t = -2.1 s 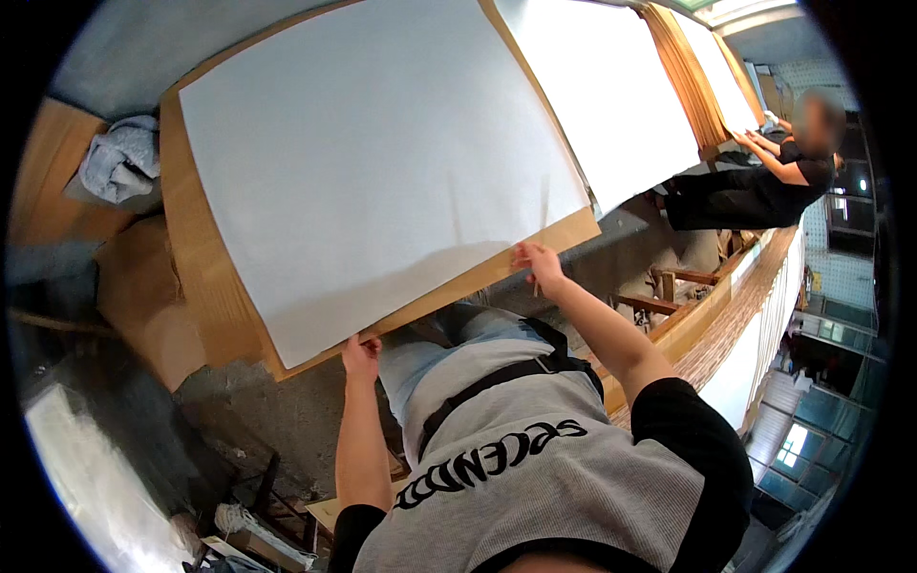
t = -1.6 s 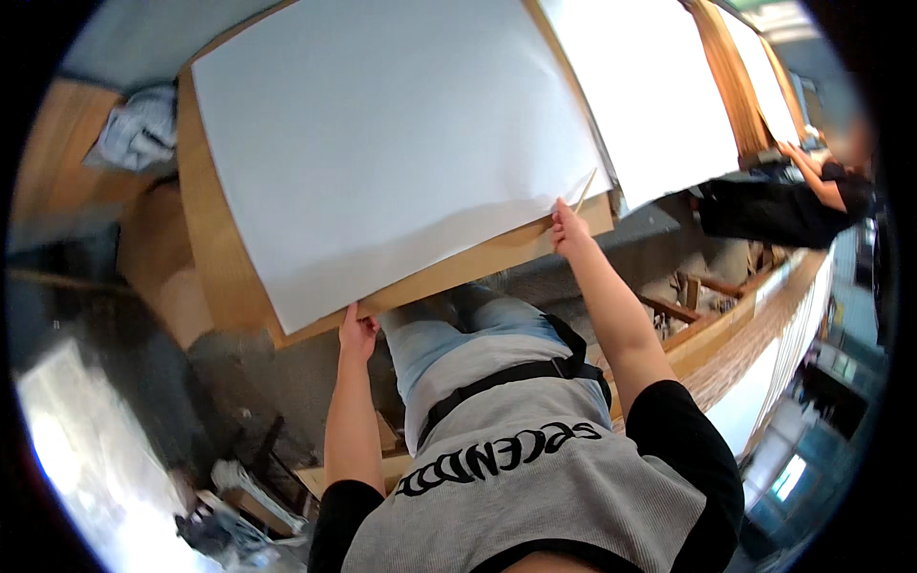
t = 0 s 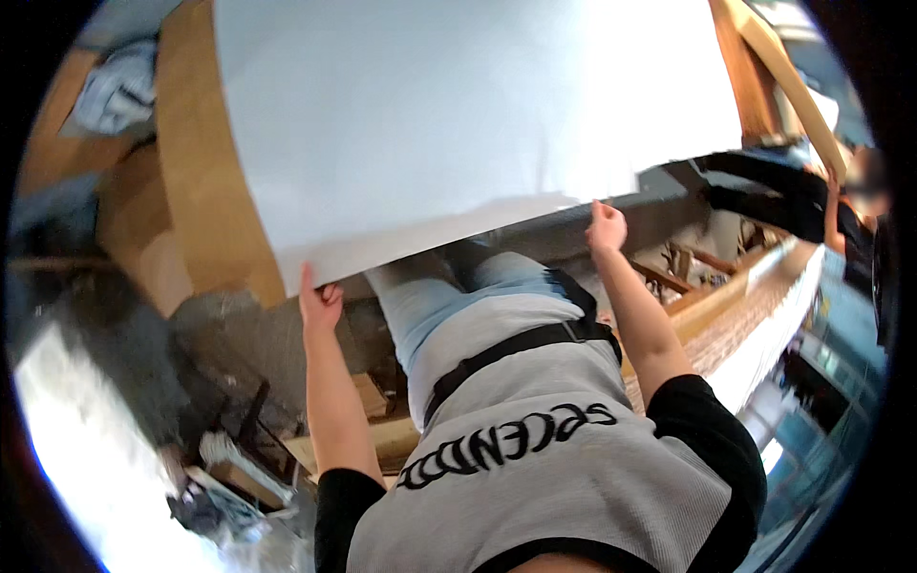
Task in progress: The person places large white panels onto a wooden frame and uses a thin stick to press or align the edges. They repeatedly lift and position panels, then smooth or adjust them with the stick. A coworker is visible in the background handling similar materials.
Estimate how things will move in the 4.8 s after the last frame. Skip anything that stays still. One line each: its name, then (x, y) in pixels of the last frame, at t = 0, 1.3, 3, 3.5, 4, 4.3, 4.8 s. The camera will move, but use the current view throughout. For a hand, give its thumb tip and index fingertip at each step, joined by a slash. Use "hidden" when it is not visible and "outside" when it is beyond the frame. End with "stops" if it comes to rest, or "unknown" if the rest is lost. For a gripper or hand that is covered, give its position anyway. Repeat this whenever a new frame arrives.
thin wooden stick: (590, 198) (587, 215) hidden hidden (625, 415) (624, 407) (637, 404)
large white paper sheet: (423, 115) (440, 93) hidden (769, 464) (695, 421) stops
bunch of brown paper sheets: (394, 126) (416, 93) (817, 426) (776, 449) (704, 408) stops
left hand: (311, 264)/(323, 265) (278, 283)/(295, 289) unknown
right hand: (600, 205)/(601, 212) (562, 222)/(556, 233) outside (668, 561)/(644, 569) (633, 416)/(618, 415) (630, 411)/(616, 411) (641, 407)/(630, 404)

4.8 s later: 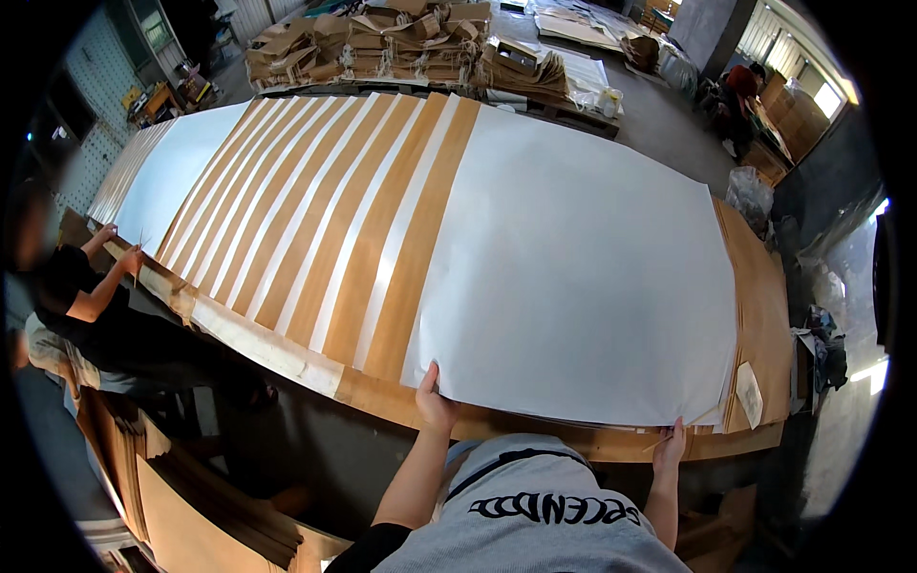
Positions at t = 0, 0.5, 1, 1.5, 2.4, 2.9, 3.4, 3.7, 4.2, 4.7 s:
thin wooden stick: (685, 427) (687, 423) (687, 422) (686, 423) (690, 421) (691, 418) (699, 420) (704, 409) (634, 338) (676, 402)
large white paper sheet: (580, 265) (569, 271) (566, 278) (567, 276) (573, 301) (582, 294) (592, 302) (587, 283) (575, 268) (628, 287)
bunch of brown paper sheets: (545, 261) (534, 267) (527, 281) (529, 279) (546, 295) (557, 289) (567, 295) (556, 277) (541, 264) (589, 283)
left hand: (431, 365)/(445, 352) (406, 369)/(408, 370) (389, 363)/(395, 375) (387, 364)/(393, 375) (473, 400)/(474, 394) (467, 398)/(469, 392) (471, 398)/(474, 391) (474, 399)/(475, 390) (444, 297)/(431, 266) (442, 291)/(431, 260)
right hand: (682, 418)/(677, 412) (685, 414)/(681, 409) (688, 411)/(684, 407) (685, 412)/(681, 407) (674, 419)/(672, 416) (669, 419)/(666, 413) (691, 437)/(684, 437) (699, 435)/(698, 433) (650, 366)/(649, 349) (673, 430)/(673, 427)

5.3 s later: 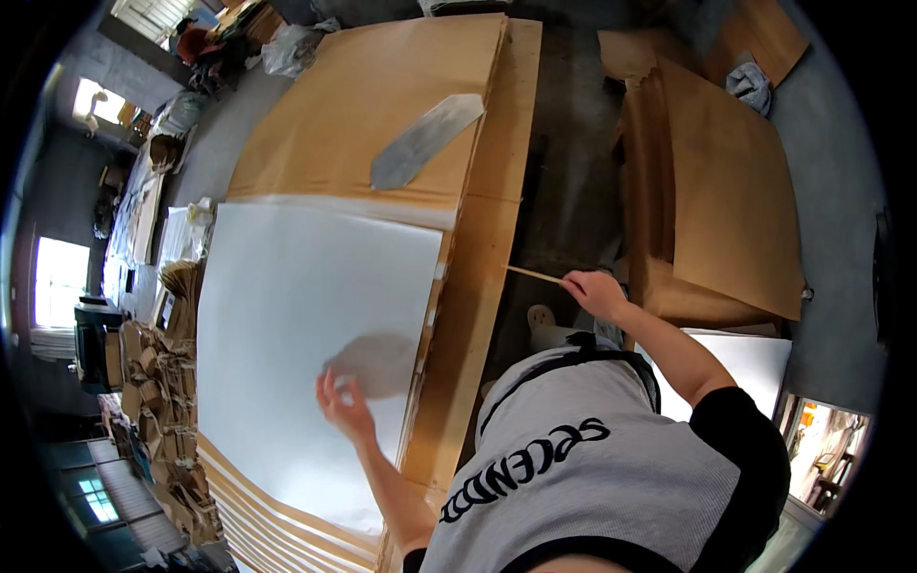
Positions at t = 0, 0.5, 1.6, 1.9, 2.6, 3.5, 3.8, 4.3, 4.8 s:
thin wooden stick: (542, 276) (618, 258) (683, 143) (703, 109) (709, 110) (717, 133) (719, 134) (682, 178) (656, 171)
bunch of brown paper sheets: (734, 193) (734, 193) (734, 193) (734, 193) (734, 193) (734, 193) (734, 193) (714, 178) (712, 203)
left hand: (349, 384)/(330, 374) (453, 180)/(438, 148) (565, 84)/(563, 80) (589, 77)/(588, 77) (627, 60)/(628, 64) (651, 89)/(660, 98) (675, 94)/(677, 99) (672, 92)/(672, 103) (668, 135)/(662, 139)
right hand: (568, 283)/(570, 283) (640, 274)/(639, 276) (690, 157)/(690, 162) (708, 122)/(704, 121) (710, 116)/(707, 117) (714, 137)/(718, 139) (714, 135)/(717, 140) (665, 161)/(665, 163) (665, 173)/(657, 168)

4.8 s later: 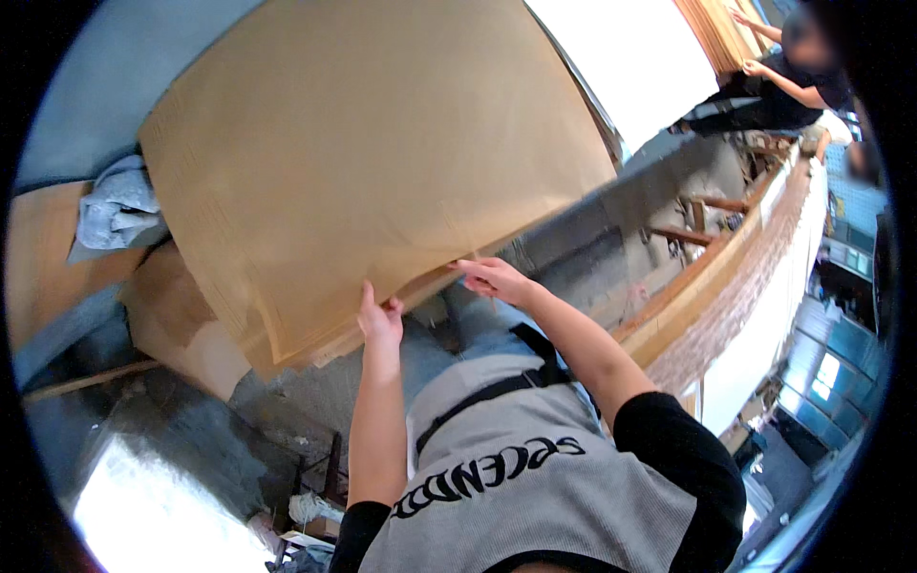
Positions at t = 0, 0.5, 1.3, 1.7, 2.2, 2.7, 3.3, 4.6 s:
thin wooden stick: (483, 278) (514, 249) (514, 217) (546, 212) (549, 231) (550, 224) (621, 149) (320, 248)
bunch of brown paper sheets: (387, 150) (358, 153) (348, 179) (361, 178) (348, 135) (394, 127) (419, 116) (328, 148)
large white paper sheet: (630, 57) (630, 57) (630, 57) (630, 57) (630, 57) (630, 57) (633, 41) (395, 186)
left hand: (368, 284)/(379, 285) (365, 347)/(370, 343) (335, 312)/(343, 310) (346, 296)/(356, 302) (349, 297)/(360, 299) (352, 314)/(362, 315) (341, 324)/(352, 325) (390, 295)/(396, 292)
right hand: (471, 264)/(468, 277) (521, 254)/(519, 248) (511, 191)/(514, 202) (531, 211)/(532, 223) (537, 214)/(537, 225) (542, 222)/(540, 239) (621, 163)/(630, 156) (321, 303)/(320, 291)

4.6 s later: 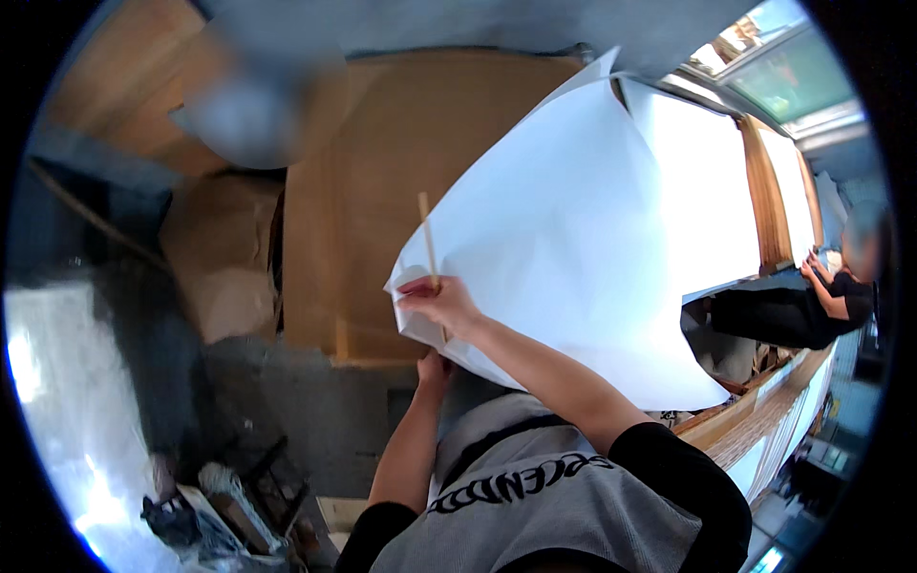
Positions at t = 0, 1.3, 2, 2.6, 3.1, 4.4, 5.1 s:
thin wooden stick: (431, 261) (489, 349) (507, 328) (624, 296) (704, 268) hidden (501, 341)
bunch of brown paper sheets: (451, 193) (484, 227) (442, 219) (470, 244) (464, 227) (483, 216) (478, 217)
large white paper sheet: (552, 244) (542, 263) (511, 236) (747, 167) (667, 163) (702, 194) (702, 194)
large white paper sheet: (556, 241) (545, 250) (564, 251) (581, 252) (581, 252) (626, 176) (509, 214)
left hand: (436, 336)/(439, 338) (429, 328)/(434, 331) (435, 328)/(442, 330) (430, 327)/(434, 335) (418, 323)/(422, 332) (434, 330)/(434, 335) (429, 338)/(436, 340)
right hand: (407, 303)/(408, 294) (511, 380)/(511, 356) (518, 335)/(518, 332) unknown

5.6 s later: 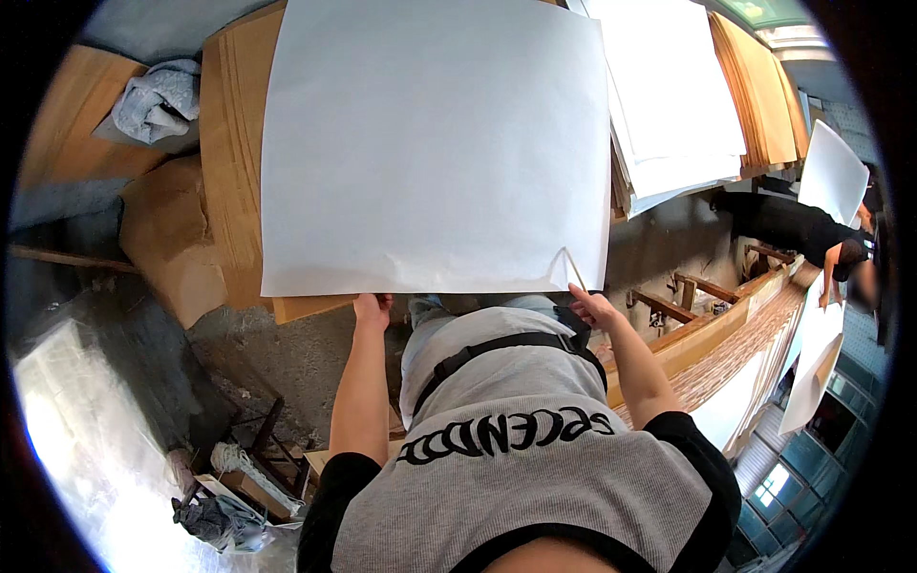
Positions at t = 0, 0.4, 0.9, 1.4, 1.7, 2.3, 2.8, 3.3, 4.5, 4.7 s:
thin wooden stick: (577, 275) (605, 254) (608, 232) (613, 233) (610, 228) (606, 225) (586, 231) (570, 237) (655, 213) (781, 351)
bunch of brown paper sheets: (423, 158) (412, 160) (402, 158) (400, 156) (399, 159) (398, 162) (402, 161) (406, 147) (626, 204) (813, 320)
large white paper sheet: (433, 150) (440, 154) (443, 138) (430, 139) (426, 143) (422, 149) (427, 151) (432, 139) (628, 150) (786, 301)
left hand: (367, 278)/(377, 281) (372, 284)/(378, 289) (335, 291)/(336, 298) (327, 294)/(331, 301) (324, 300)/(328, 309) (322, 299)/(324, 302) (338, 294)/(344, 296) (330, 293)/(341, 294) unknown
right hand: (572, 286)/(576, 311) (594, 261)/(593, 265) (602, 215)/(599, 225) (601, 220)/(599, 227) (600, 219)/(598, 226) (594, 217)/(594, 225) (583, 231)/(581, 239) (557, 238)/(551, 246) (639, 227)/(623, 235) (773, 340)/(756, 331)

